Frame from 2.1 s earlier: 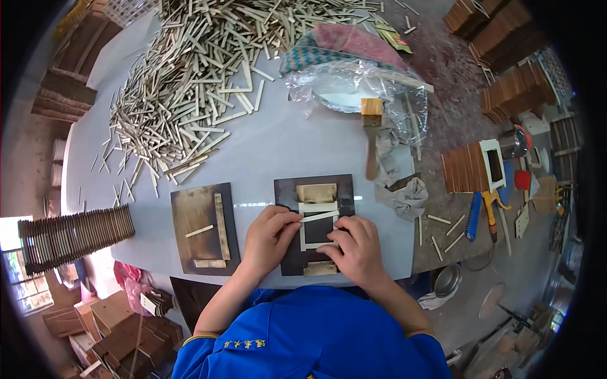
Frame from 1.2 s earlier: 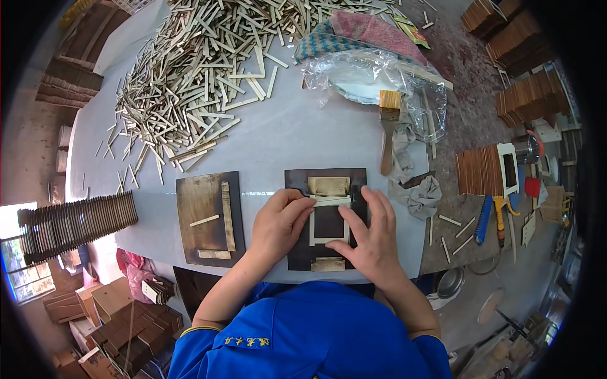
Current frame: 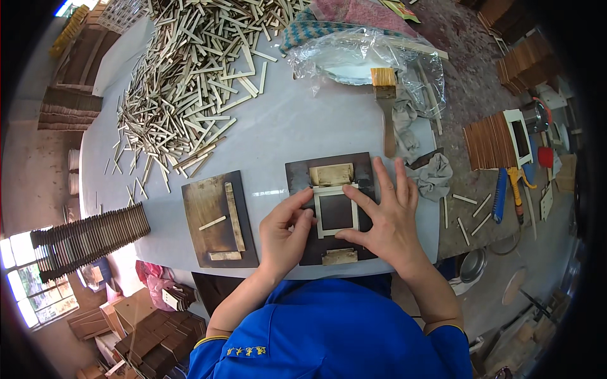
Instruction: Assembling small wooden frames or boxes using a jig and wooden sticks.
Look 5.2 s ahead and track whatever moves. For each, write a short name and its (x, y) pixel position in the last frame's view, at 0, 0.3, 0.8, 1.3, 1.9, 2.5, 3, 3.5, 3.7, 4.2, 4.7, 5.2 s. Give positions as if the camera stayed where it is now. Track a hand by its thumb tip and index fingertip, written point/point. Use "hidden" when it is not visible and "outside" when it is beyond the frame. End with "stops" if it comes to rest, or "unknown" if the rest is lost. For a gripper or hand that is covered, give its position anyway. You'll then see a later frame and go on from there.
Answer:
small square wooden frame: (337, 212) (337, 212) (337, 212) (336, 226) stops
thin pale wooden stick: (335, 189) (335, 189) (335, 188) (333, 202) stops
thin pale wooden stick: (212, 224) (212, 224) (212, 224) (212, 224) (220, 217) (273, 234) (338, 240) (338, 241) (337, 241) (335, 243) (342, 242) (340, 241)
left hand: (313, 217)/(312, 193) (337, 220)/(326, 188) (331, 223)/(323, 192) (305, 241)/(308, 227) (206, 230)/(202, 223) (257, 248)/(255, 242) (313, 245)/(318, 241) (314, 246)/(318, 241) (312, 251)/(317, 241) (308, 267)/(312, 248) (324, 264)/(326, 241) (328, 260)/(329, 235)
right hand: (342, 232)/(346, 189) (343, 230)/(346, 188) (339, 237)/(346, 193) (347, 251)/(350, 232) (352, 247)/(357, 228) (349, 249)/(355, 225) (348, 258)/(352, 233) (342, 260)/(342, 241) (341, 259)/(341, 240) (342, 255)/(345, 238) (349, 257)/(353, 239) (351, 252)/(354, 236)

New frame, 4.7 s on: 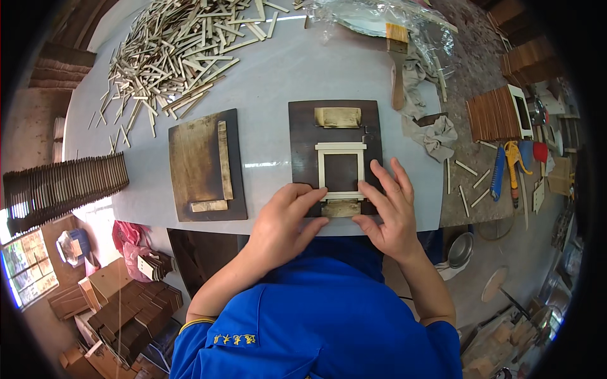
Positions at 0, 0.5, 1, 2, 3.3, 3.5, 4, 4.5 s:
small square wooden frame: (341, 171) (341, 171) (341, 171) (342, 171) (289, 154) (217, 151) (31, 203) hidden
thin pale wooden stick: (340, 146) (340, 146) (340, 146) (340, 146) (278, 123) (198, 109) (27, 160) hidden
thin pale wooden stick: (342, 196) (340, 196) (339, 196) (343, 195) (291, 189) (223, 195) (50, 233) hidden
crumpled gray rag: (435, 137) (435, 137) (435, 137) (435, 137) (410, 146) (381, 153) (358, 160) (364, 153)
left hand: (322, 220)/(325, 193) (325, 217)/(329, 187) (327, 164)/(334, 129) (317, 166)/(306, 175) (260, 149)/(252, 163) (192, 147)/(190, 162) (40, 189)/(44, 204) unknown
right hand: (350, 214)/(354, 194) (351, 209)/(355, 191) (358, 168)/(353, 147) (362, 160)/(359, 139) (434, 148)/(435, 138) (381, 185)/(372, 177) (349, 192)/(336, 187) (352, 179)/(342, 174)

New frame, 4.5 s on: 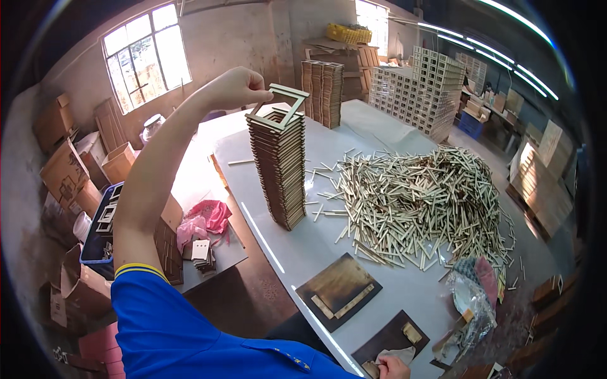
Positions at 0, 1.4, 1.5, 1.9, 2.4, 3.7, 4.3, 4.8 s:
small square wooden frame: (279, 106) (288, 118) (288, 118) hidden hidden hidden hidden hidden
crumpled gray rag: (398, 356) (399, 354) (394, 349) (376, 348) (365, 368) (362, 361) (362, 362) (401, 358)
left hand: (267, 94)/(254, 103) (279, 99)/(265, 95) (268, 88)/(262, 74) (368, 354)/(373, 342) (360, 363)/(370, 362) (334, 341)/(343, 335) (338, 339)/(346, 334) (338, 338)/(349, 333)
right hand: (379, 363)/(377, 357) (379, 364)/(379, 355) (371, 359)/(371, 351) (377, 350)/(382, 343) (384, 358)/(389, 354) (367, 366)/(369, 360) stops

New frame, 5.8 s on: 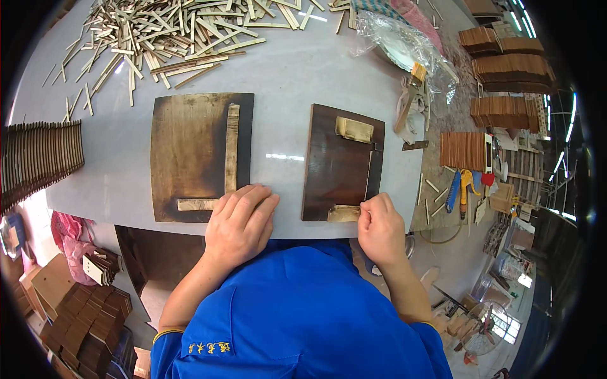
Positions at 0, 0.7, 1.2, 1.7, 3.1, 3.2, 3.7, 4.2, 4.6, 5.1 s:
crumpled gray rag: (363, 210) (366, 209) (371, 183) (370, 173) (368, 146) (364, 144) (297, 138) (219, 137) (175, 120) (206, 117)
right hand: (365, 210)/(364, 206) (370, 212)/(370, 204) (369, 170)/(372, 166) (377, 139)/(381, 141) (366, 155)/(364, 144) (365, 151)/(362, 142) (330, 138)/(328, 135) (230, 143)/(224, 144) (188, 125)/(177, 126) (175, 192)/(168, 190)

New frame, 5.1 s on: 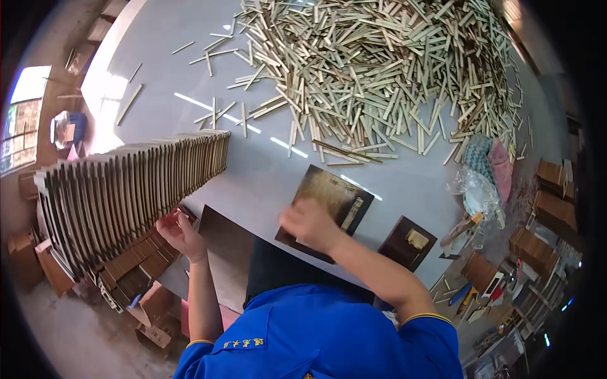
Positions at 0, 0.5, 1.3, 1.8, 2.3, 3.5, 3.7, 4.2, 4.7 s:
crumpled gray rag: (336, 186) (357, 195) (364, 224) (347, 190) (323, 248) hidden hidden hidden hidden
tall stack of wooden frames: (133, 189) (133, 189) (133, 189) (133, 189) (133, 189) (190, 192) (181, 196) (171, 196) (52, 117)
left hand: (178, 216)/(161, 210) (204, 231)/(187, 216) (334, 228)/(340, 203) (315, 230)/(316, 205) (258, 262)/(246, 241) (204, 157)/(223, 152) (209, 161)/(223, 151) (217, 166)/(228, 149) (205, 124)/(225, 113)
right hand: (291, 221)/(287, 217) (358, 203)/(356, 198) (365, 232)/(362, 222) (352, 199)/(349, 193) (328, 253)/(323, 248) (257, 167)/(234, 170) (267, 170)/(240, 168) (329, 205)/(306, 194) (235, 133)/(200, 136)

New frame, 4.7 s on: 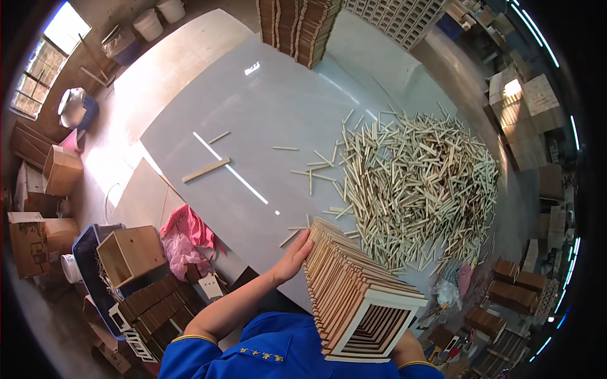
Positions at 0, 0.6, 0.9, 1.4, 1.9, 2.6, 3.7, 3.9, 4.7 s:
tall stack of wooden frames: (351, 286) (392, 138) (379, 82) (364, 49) (360, 39) (343, 35) (337, 38) (334, 44) (339, 22)
left hand: (309, 240)/(312, 227) (323, 137)/(332, 141) (325, 101)/(332, 108) (327, 72)/(336, 84) (331, 58)/(337, 73) (300, 57)/(302, 68) (296, 55)/(302, 60) (292, 51)/(302, 53) (318, 24)/(291, 27)
right hand: (361, 271)/(354, 276) (366, 175)/(355, 166) (358, 120)/(351, 117) (349, 83)/(342, 82) (349, 67)/(338, 69) (352, 58)/(331, 56) (348, 54)/(327, 58) (356, 57)/(339, 67) (369, 27)/(342, 25)

